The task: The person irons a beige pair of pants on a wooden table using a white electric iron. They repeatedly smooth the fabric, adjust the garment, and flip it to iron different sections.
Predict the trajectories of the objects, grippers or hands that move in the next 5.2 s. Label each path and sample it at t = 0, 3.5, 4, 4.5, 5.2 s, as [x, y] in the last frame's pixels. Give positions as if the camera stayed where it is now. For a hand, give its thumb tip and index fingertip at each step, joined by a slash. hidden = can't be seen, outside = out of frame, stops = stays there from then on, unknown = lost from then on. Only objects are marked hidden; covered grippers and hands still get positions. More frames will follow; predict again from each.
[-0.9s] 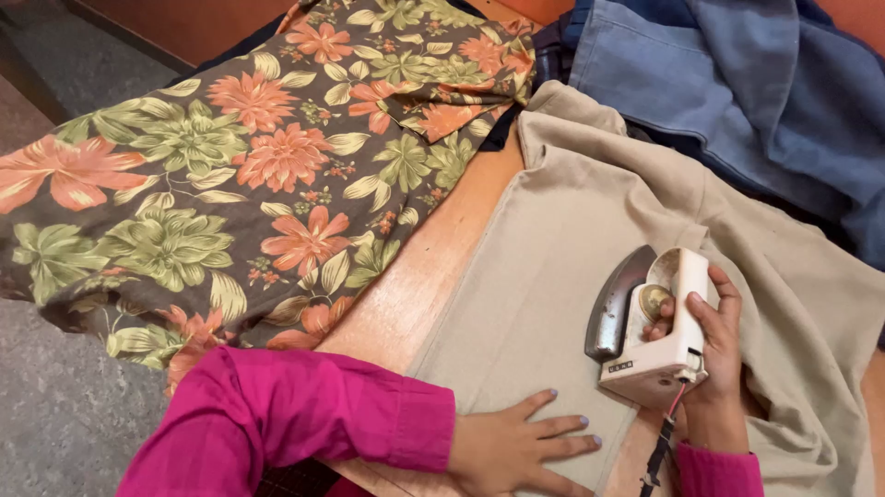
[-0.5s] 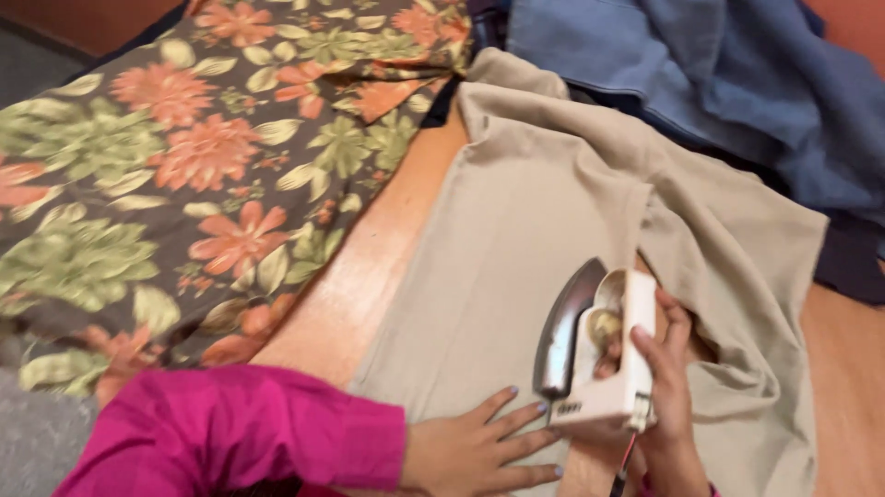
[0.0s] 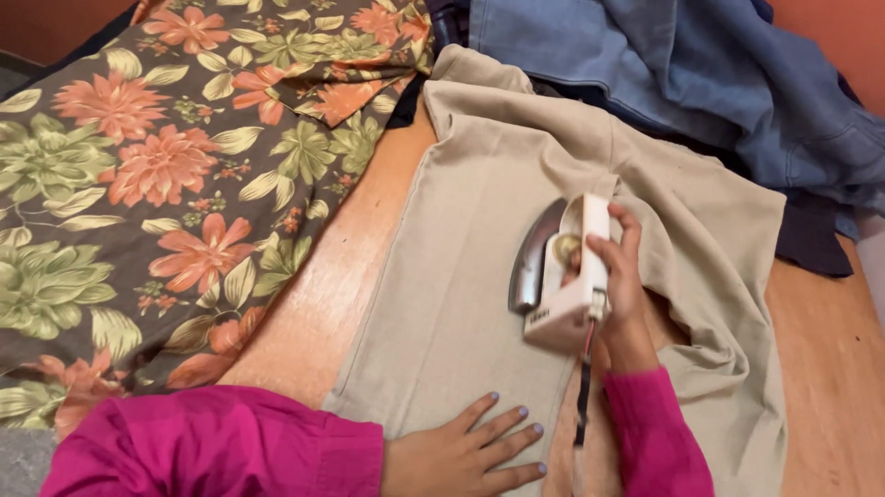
white electric iron: [561, 272] [504, 251] [527, 234] [538, 240] [662, 320]
right hand: [593, 241]/[612, 206] [536, 224]/[547, 186] [560, 205]/[572, 172] [569, 209]/[584, 176] [663, 329]/[692, 305]

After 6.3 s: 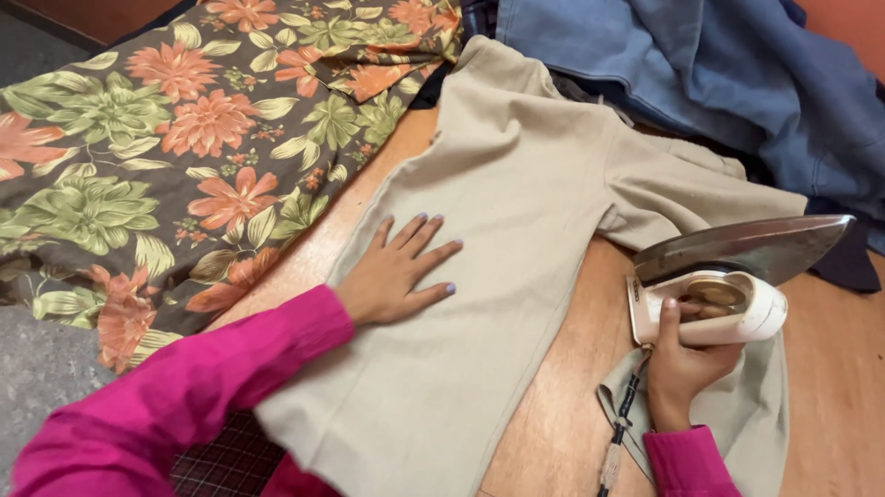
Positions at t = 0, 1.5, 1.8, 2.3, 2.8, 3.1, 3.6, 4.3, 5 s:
white electric iron: [716, 286] [701, 292] [701, 292] [701, 292] [701, 292] [701, 292] [701, 292] [598, 271] [565, 290]
beige drawstring pants: [539, 207] [551, 225] [550, 222] [541, 222] [539, 218] [536, 214] [515, 208] stops
left hand: [449, 289]/[456, 240] [475, 188]/[470, 144] [476, 187]/[469, 144] [453, 136]/[429, 133] [451, 121]/[435, 104] [440, 110]/[451, 65] [443, 298]/[457, 248] [456, 410]/[461, 397] [469, 427]/[502, 422]
right hand: [670, 301]/[700, 304] [586, 276]/[599, 252] [587, 289]/[601, 260] [495, 292]/[508, 255] [499, 291]/[512, 253] [498, 288]/[512, 252] [677, 318]/[762, 334] [641, 244]/[642, 222] [592, 242]/[618, 227]

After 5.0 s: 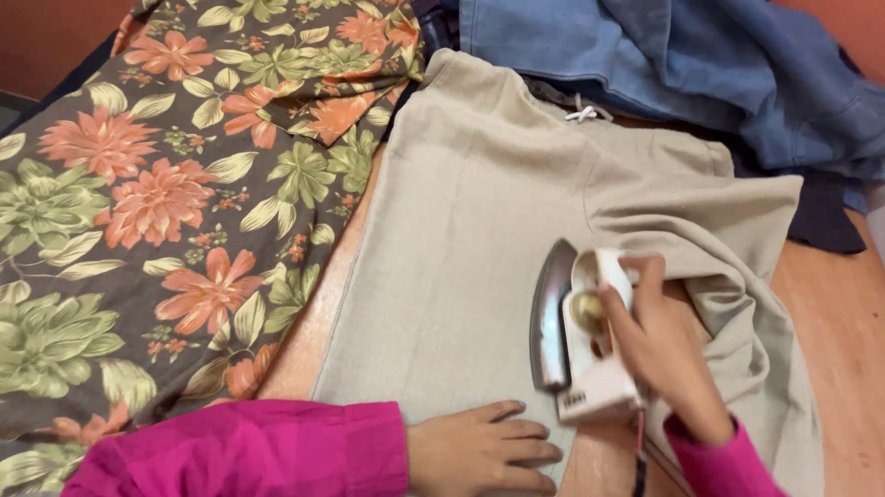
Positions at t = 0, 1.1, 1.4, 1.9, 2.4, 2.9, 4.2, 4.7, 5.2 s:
white electric iron: [584, 331] [557, 325] [537, 245] [504, 283] [463, 304] [428, 311] [503, 316] [490, 243] [531, 240]
left hand: [509, 496]/[543, 486] outside/[550, 485] outside/[545, 487] outside/[560, 477] [526, 496]/[561, 470] [530, 485]/[555, 466] [523, 463]/[544, 449] [512, 463]/[539, 449] unknown
right hand: [606, 281]/[628, 258] [576, 276]/[587, 247] [554, 203]/[570, 180] [519, 240]/[530, 212] [472, 251]/[486, 223] [437, 257]/[453, 229] [506, 266]/[523, 241] [499, 196]/[515, 173] [546, 190]/[568, 174]

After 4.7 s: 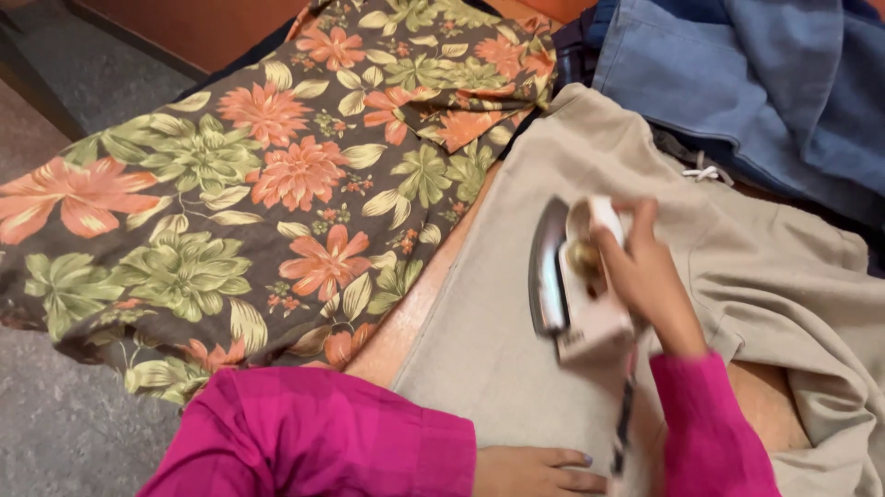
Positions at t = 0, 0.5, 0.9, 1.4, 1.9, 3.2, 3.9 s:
white electric iron: [581, 276] [623, 282] [642, 397] [652, 315] outside outside [636, 359]
beige drawstring pants: [678, 269] [678, 269] [678, 269] [678, 269] [637, 324] [619, 458] [563, 380]
right hand: [602, 231]/[622, 211] [653, 234]/[679, 222] [670, 346]/[698, 327] [674, 282]/[720, 274] outside outside [659, 327]/[678, 309]

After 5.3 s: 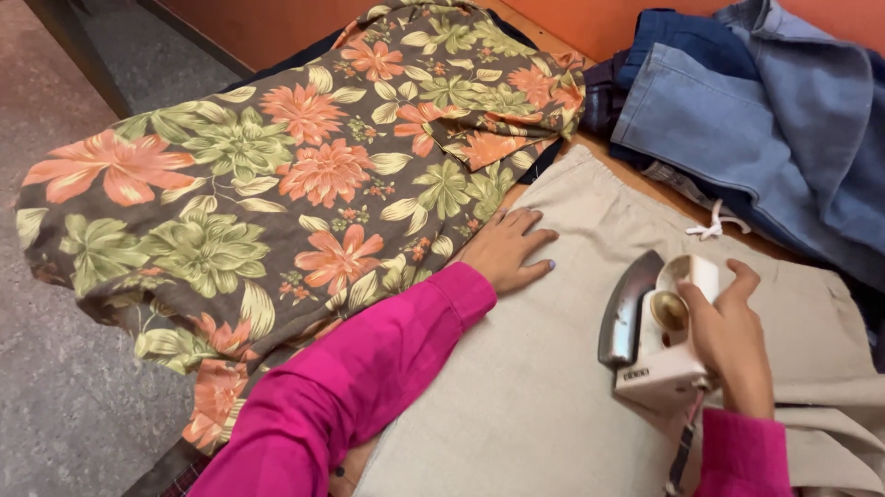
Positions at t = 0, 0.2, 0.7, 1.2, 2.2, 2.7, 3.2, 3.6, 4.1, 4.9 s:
white electric iron: [661, 324] [655, 349] [653, 332] [647, 352] [616, 297] [605, 269] [585, 241] [544, 276] [522, 384] [508, 392]
left hand: [551, 267]/[552, 235] [551, 266]/[552, 234] [543, 270]/[545, 237] [545, 273]/[545, 239] [512, 226]/[518, 202] [515, 222]/[519, 200] [514, 223]/[517, 198] [511, 226]/[515, 201] [501, 223]/[515, 201] [499, 220]/[517, 205]
right hand: [685, 287]/[734, 268] [689, 324]/[723, 303] [688, 311]/[719, 292] [681, 329]/[711, 307] [639, 262]/[667, 241] [633, 231]/[659, 221] [615, 207]/[639, 192] [573, 240]/[600, 225] [543, 354]/[575, 322] [527, 366]/[550, 332]

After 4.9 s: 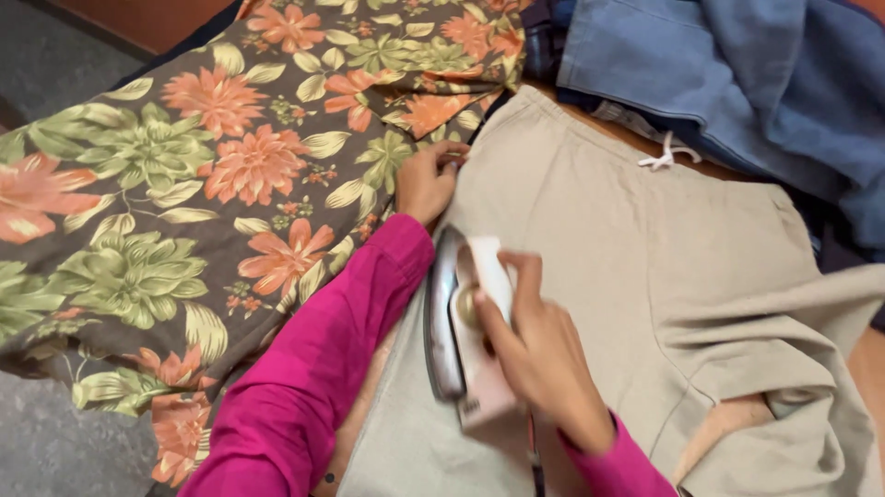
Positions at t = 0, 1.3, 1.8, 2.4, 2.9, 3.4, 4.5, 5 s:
white electric iron: [470, 322] [603, 308] [613, 240] [588, 219] [632, 351] [606, 262] [550, 267] [534, 179]
left hand: [448, 163]/[464, 146] [526, 280]/[532, 234] [527, 282]/[535, 237] [523, 280]/[530, 236] [526, 275]/[534, 231] [515, 277]/[521, 231] [461, 260]/[460, 216] [455, 243]/[457, 214]
right hand: [483, 293]/[504, 260] [627, 273]/[656, 247] [636, 203]/[663, 183] [606, 181]/[630, 158] [657, 327]/[673, 293] [622, 226]/[647, 201] [566, 233]/[587, 200] [552, 140]/[582, 121]

